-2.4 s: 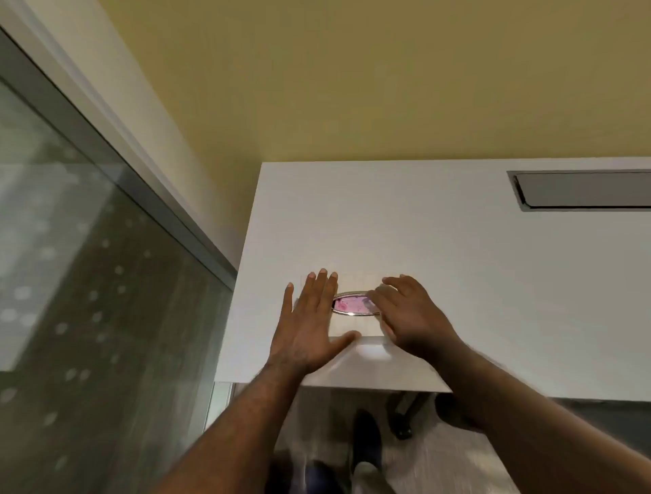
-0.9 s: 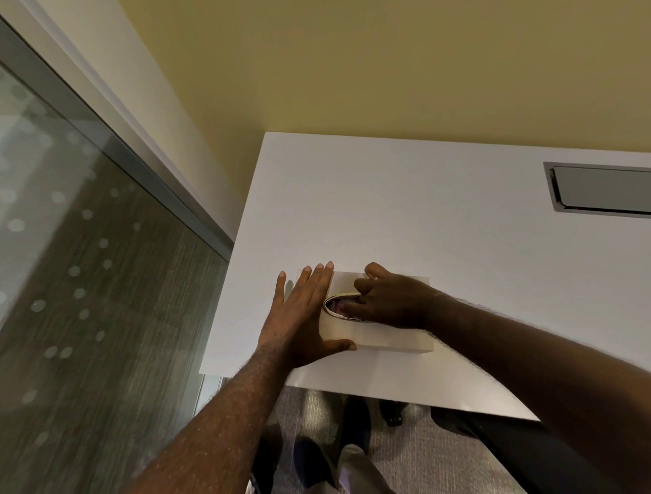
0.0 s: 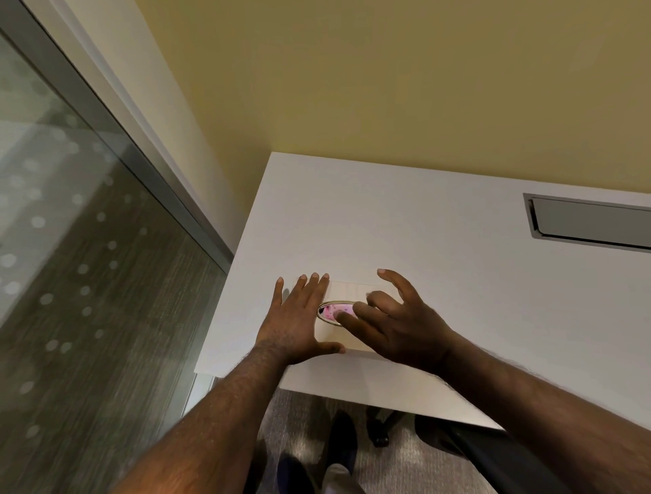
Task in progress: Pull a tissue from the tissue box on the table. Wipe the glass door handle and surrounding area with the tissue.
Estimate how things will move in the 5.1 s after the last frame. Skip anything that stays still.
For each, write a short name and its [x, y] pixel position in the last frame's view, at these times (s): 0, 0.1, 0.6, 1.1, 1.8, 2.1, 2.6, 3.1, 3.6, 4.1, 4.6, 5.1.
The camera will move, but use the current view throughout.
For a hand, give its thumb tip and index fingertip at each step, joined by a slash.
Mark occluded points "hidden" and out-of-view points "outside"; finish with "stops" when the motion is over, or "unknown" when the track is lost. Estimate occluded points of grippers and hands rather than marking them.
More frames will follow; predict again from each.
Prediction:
left hand: [347, 339]/[324, 272] [347, 339]/[325, 271] [336, 346]/[307, 284] [229, 472]/[235, 431] outside unknown
right hand: [359, 309]/[341, 300] [359, 306]/[342, 297] [354, 306]/[329, 297] [220, 488]/[168, 470] outside unknown

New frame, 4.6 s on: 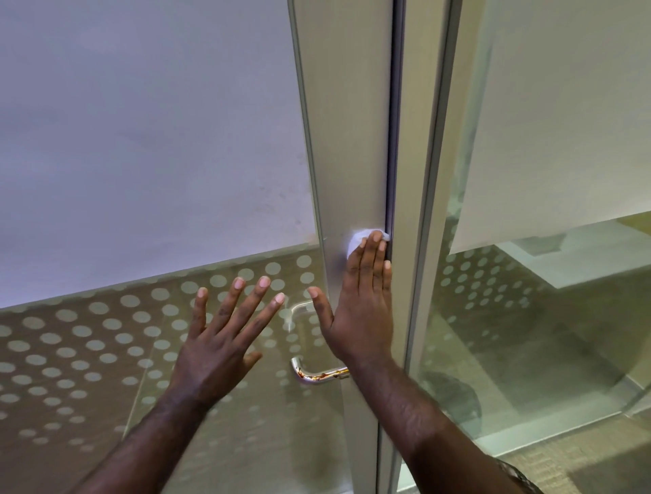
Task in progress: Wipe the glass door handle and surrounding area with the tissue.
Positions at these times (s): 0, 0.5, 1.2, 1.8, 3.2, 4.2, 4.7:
white paper tissue: [363, 240] [355, 243] [359, 235] [356, 303] [362, 348] [355, 358] [303, 372]
left hand: [250, 357]/[274, 290] [250, 357]/[274, 288] [249, 360]/[274, 287] [252, 358]/[274, 286] [251, 363]/[271, 303] stops
right hand: [315, 280]/[367, 239] [293, 294]/[356, 240] [357, 273]/[367, 234] [384, 329]/[367, 295] [393, 359]/[361, 348] [372, 370]/[353, 354] [307, 395]/[301, 370]

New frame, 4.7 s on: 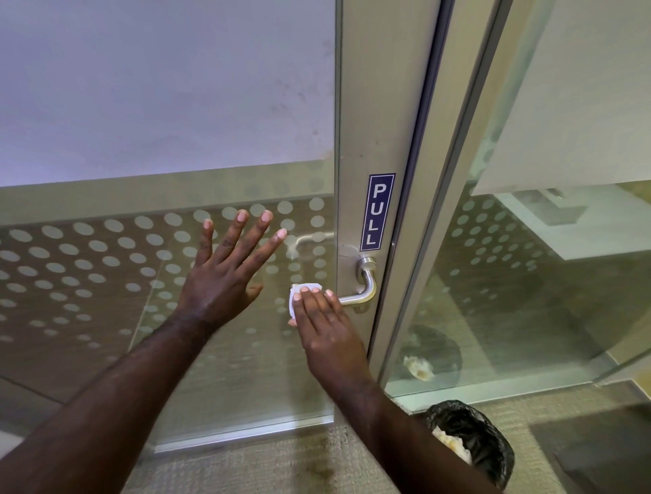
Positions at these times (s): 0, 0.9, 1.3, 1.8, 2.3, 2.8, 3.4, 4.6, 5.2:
white paper tissue: [302, 297] [296, 287] [297, 290] [299, 294] [301, 298] [366, 291] [367, 298] [369, 292] [350, 303]
right hand: [305, 318]/[301, 295] [302, 305]/[299, 291] [289, 291]/[286, 288] [297, 307]/[294, 283] [321, 323]/[308, 287] [386, 303]/[372, 282] [378, 295]/[370, 285] [376, 283]/[366, 287] [358, 299]/[338, 308]

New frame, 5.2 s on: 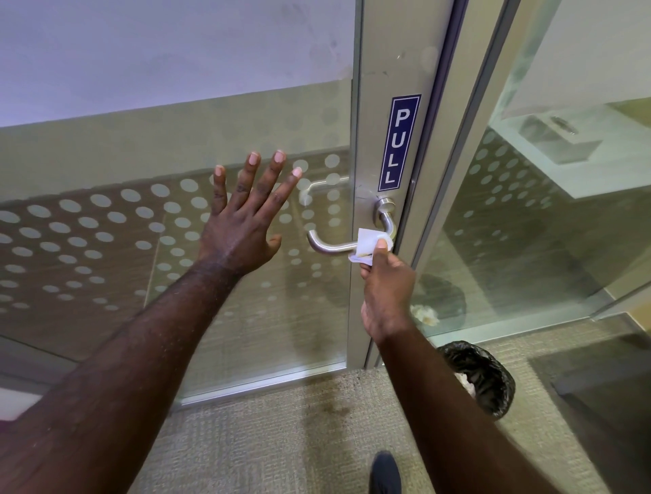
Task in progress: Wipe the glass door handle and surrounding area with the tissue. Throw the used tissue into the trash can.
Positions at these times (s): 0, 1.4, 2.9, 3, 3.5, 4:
white paper tissue: [370, 245] [320, 288] [558, 324] [550, 328] [526, 341] hidden
left hand: [273, 233]/[291, 165] [272, 236]/[291, 167] [519, 302]/[554, 261] [513, 303]/[547, 262] [506, 306]/[533, 262] [510, 306]/[536, 260]
right hand: [379, 241]/[359, 251] [331, 288]/[318, 292] [561, 333]/[565, 326] [555, 339]/[557, 331] [528, 349]/[529, 340] [536, 361]/[538, 352]

